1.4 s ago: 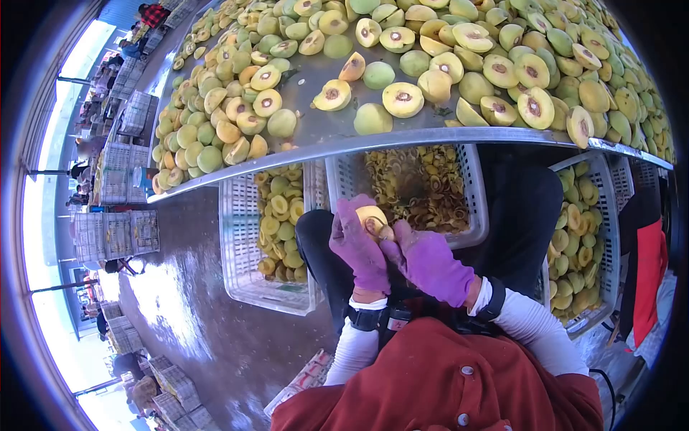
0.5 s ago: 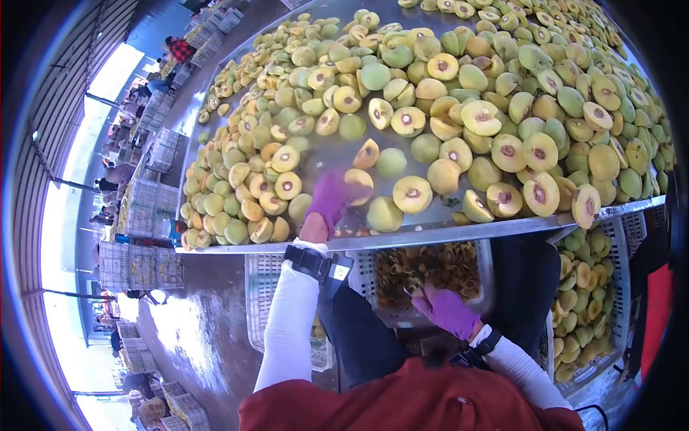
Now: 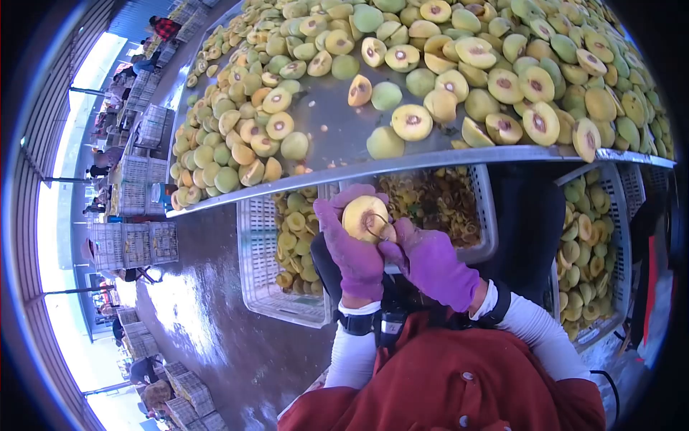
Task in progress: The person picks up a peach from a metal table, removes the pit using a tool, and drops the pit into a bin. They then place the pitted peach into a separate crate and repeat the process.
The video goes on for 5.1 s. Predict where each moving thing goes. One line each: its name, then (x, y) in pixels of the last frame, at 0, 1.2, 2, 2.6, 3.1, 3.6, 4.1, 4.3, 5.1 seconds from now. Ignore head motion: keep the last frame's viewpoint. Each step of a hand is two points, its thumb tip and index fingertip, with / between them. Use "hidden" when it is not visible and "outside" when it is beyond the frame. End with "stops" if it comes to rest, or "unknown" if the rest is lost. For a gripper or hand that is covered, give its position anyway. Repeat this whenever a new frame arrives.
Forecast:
pitting tool with wooden handle: (386, 231) (455, 179) (442, 215) (394, 221) (390, 227) (403, 250) (422, 213) (439, 210) (390, 228)
yellow peach half: (365, 218) (350, 246) hidden hidden hidden hidden hidden hidden hidden
yellow-green peach half: (384, 143) (384, 143) (371, 118) (373, 213) (369, 214) (380, 222) hidden hidden hidden
orange peach half: (360, 92) (360, 92) (360, 92) (360, 92) (360, 92) (360, 92) (362, 88) (375, 85) (376, 221)
left hand: (321, 205)/(363, 190) (331, 219)/(346, 215) (387, 131)/(382, 121) (385, 201)/(363, 179) (371, 214)/(372, 193) (369, 214)/(361, 206) (355, 95)/(348, 89) (381, 89)/(373, 79) (355, 205)/(368, 184)
right hand: (383, 244)/(396, 235) (437, 212)/(450, 213) (440, 223)/(446, 224) (397, 235)/(409, 226) (388, 241)/(389, 242) (402, 233)/(411, 261) (422, 223)/(423, 223) (428, 226)/(442, 215) (390, 244)/(406, 232)

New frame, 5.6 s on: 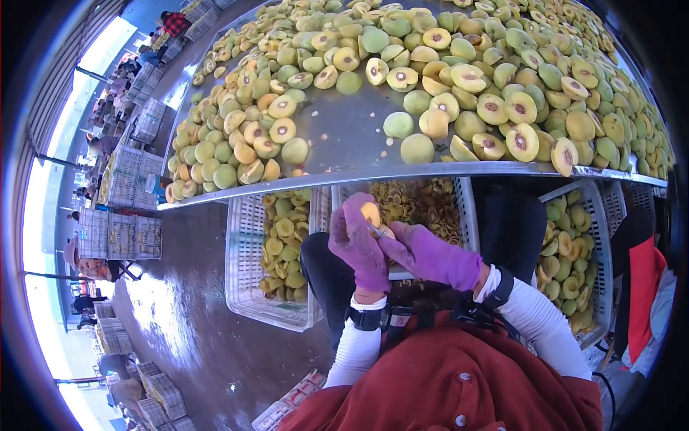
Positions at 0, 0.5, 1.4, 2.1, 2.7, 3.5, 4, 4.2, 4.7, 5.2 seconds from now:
pitting tool with wooden handle: (384, 232) (407, 214) (431, 226) (405, 212) (394, 219) (372, 221) (385, 247) (392, 262) (390, 218) (437, 223)
yellow-green peach half: (417, 150) (417, 150) (296, 146) hidden hidden hidden hidden hidden hidden hidden
orange peach half: (369, 215) (276, 202) hidden hidden hidden hidden hidden hidden hidden hidden
pale green peach half: (398, 125) (398, 125) (398, 125) (366, 180) (382, 206) (352, 213) (345, 221) hidden hidden hidden
yellow-orange peach half: (434, 123) (434, 123) (434, 123) (434, 123) (434, 123) (434, 123) (434, 123) (434, 123) (434, 123) (402, 115)
left hand: (349, 206)/(366, 197) (292, 186)/(277, 184) (314, 149)/(290, 127) (357, 157)/(366, 147) (360, 185)/(378, 184) (313, 214)/(345, 191) (341, 203)/(354, 201) (359, 214)/(370, 216) (293, 164)/(275, 164) (416, 125)/(409, 112)
right hand: (381, 238)/(383, 246) (402, 226)/(411, 224) (428, 240)/(441, 233) (403, 224)/(414, 219) (389, 240)/(389, 226) (365, 233)/(378, 228) (369, 231)/(379, 249) (366, 240)/(390, 258) (390, 228)/(395, 228) (433, 230)/(440, 232)

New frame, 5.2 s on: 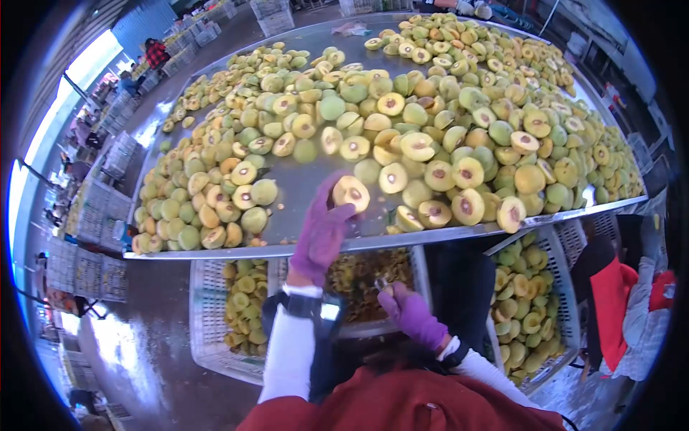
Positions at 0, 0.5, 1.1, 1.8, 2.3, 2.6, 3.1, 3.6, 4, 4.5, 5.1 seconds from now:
pitting tool with wooden handle: (385, 289) (355, 292) (351, 288) (351, 271) (381, 275) (364, 279) (347, 287) (352, 285) (352, 286) (351, 293) (355, 275)
yellow-orange peach half: (350, 194) (342, 283) (335, 278) hidden hidden hidden hidden hidden hidden hidden hidden
yellow peach half: (408, 219) (408, 219) (408, 219) (408, 219) (394, 210) (334, 246) (338, 279) (343, 281) (340, 283) (346, 284) (281, 305)
left hand: (361, 207)/(356, 192) (330, 275)/(342, 259) (333, 268)/(333, 260) (237, 278)/(221, 276) (405, 210)/(398, 204) (331, 245)/(330, 234) (316, 266)/(335, 256) (339, 269)/(342, 262) (333, 270)/(341, 268) (337, 273)/(343, 269) (277, 296)/(266, 288)
right hand: (382, 296)/(389, 296) (348, 304)/(361, 287) (346, 294)/(348, 295) (344, 285)/(346, 296) (373, 288)/(377, 288) (358, 289)/(369, 289) (345, 298)/(356, 286) (345, 296)/(360, 286) (344, 296)/(356, 294) (346, 302)/(352, 313) (347, 274)/(355, 287)

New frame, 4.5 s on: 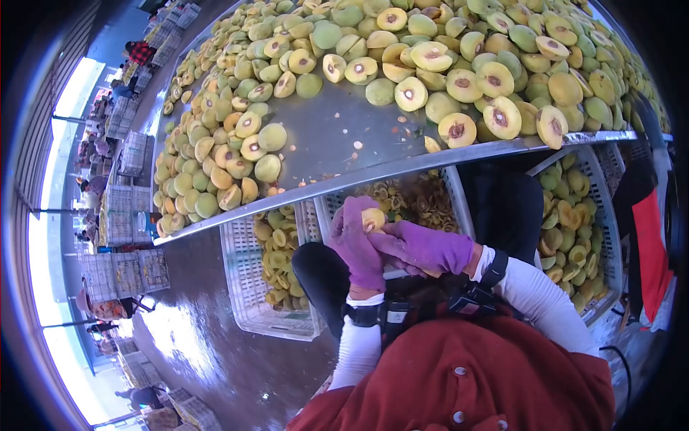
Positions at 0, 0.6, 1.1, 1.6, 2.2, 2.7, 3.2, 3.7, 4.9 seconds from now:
pitting tool with wooden handle: (379, 231) (384, 209) hidden hidden (397, 229) (361, 239) (384, 253) (372, 207) (419, 256)
yellow peach half: (372, 220) (306, 255) hidden hidden hidden hidden hidden hidden hidden
yellow peach half: (456, 130) (456, 130) (456, 130) (466, 126) (329, 203) (340, 235) (351, 241) hidden hidden
pale yellow peach half: (411, 94) (411, 94) (411, 94) (411, 94) (411, 94) (411, 94) (411, 94) (411, 94) (330, 236)
left hand: (358, 209)/(366, 204) (300, 246)/(288, 238) (408, 104)/(399, 76) (466, 129)/(442, 113) (285, 193)/(320, 169) (323, 234)/(331, 208) (341, 218)/(355, 217) (245, 245)/(235, 250) (348, 222)/(304, 197)
right hand: (373, 241)/(383, 254) (375, 209)/(386, 222) (408, 164)/(403, 159) (398, 190)/(401, 192) (393, 244)/(405, 237) (359, 247)/(370, 239) (375, 235)/(380, 266) (364, 223)/(377, 216) (418, 262)/(424, 258)

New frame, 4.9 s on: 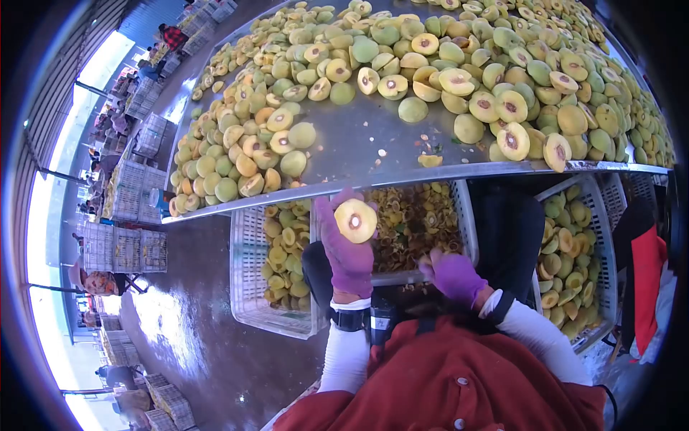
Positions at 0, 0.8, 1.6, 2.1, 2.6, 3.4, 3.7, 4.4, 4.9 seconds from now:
pitting tool with wooden handle: (426, 262) (384, 235) (412, 212) (423, 223) (403, 228) (415, 257) (398, 239) (408, 227) (399, 217)
pale yellow peach half: (355, 221) (377, 225) (337, 229) hidden hidden hidden hidden hidden hidden
green peach half: (412, 110) (412, 110) (412, 110) (418, 109) (372, 197) (379, 219) (335, 224) hidden hidden
pale yellow peach half: (392, 86) (392, 86) (392, 86) (392, 86) (392, 86) (392, 86) (392, 86) (397, 82) (382, 190)
left hand: (370, 215)/(331, 188) (359, 213)/(372, 206) (329, 219)/(323, 212) (433, 120)/(415, 91) (373, 178)/(375, 171) (377, 208)/(374, 198) (338, 210)/(330, 201) (400, 82)/(388, 85) (379, 179)/(376, 163)
right hand: (425, 267)/(430, 265) (386, 241)/(394, 251) (404, 218)/(405, 230) (419, 228)/(426, 232) (401, 240)/(411, 234) (397, 230)/(394, 257) (400, 231)/(398, 250) (406, 231)/(412, 232) (398, 227)/(406, 221)

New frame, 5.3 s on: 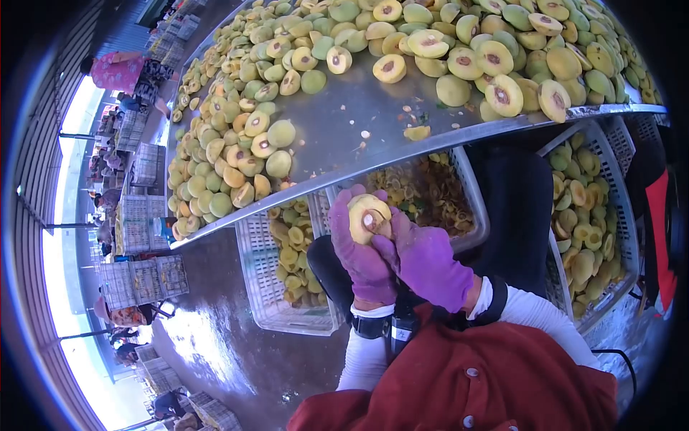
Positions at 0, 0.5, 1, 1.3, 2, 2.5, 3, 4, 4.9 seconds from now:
pitting tool with wooden handle: (383, 227) (410, 244) (394, 230) (428, 246) (416, 233) (412, 219) (410, 210) (383, 233) (379, 235)
pale yellow peach half: (369, 219) (371, 211) (383, 219) (385, 212) (366, 221) hidden hidden hidden hidden
yellow-orange peach half: (389, 68) (389, 68) (389, 68) (389, 68) (389, 68) (389, 68) (396, 83) (364, 224) (345, 227)
left hand: (359, 214)/(351, 191) (374, 204)/(362, 193) (394, 213)/(373, 198) (397, 205)/(371, 194) (346, 214)/(350, 202) (282, 169)/(270, 161) (399, 84)/(384, 73) (343, 225)/(352, 201) (345, 215)/(346, 210)
right hand: (374, 244)/(389, 212) (388, 217)/(391, 238) (394, 251)/(400, 240) (397, 238)/(409, 260) (403, 219)/(409, 247) (418, 162)/(422, 158) (406, 210)/(416, 212) (384, 251)/(396, 242) (377, 213)/(383, 245)

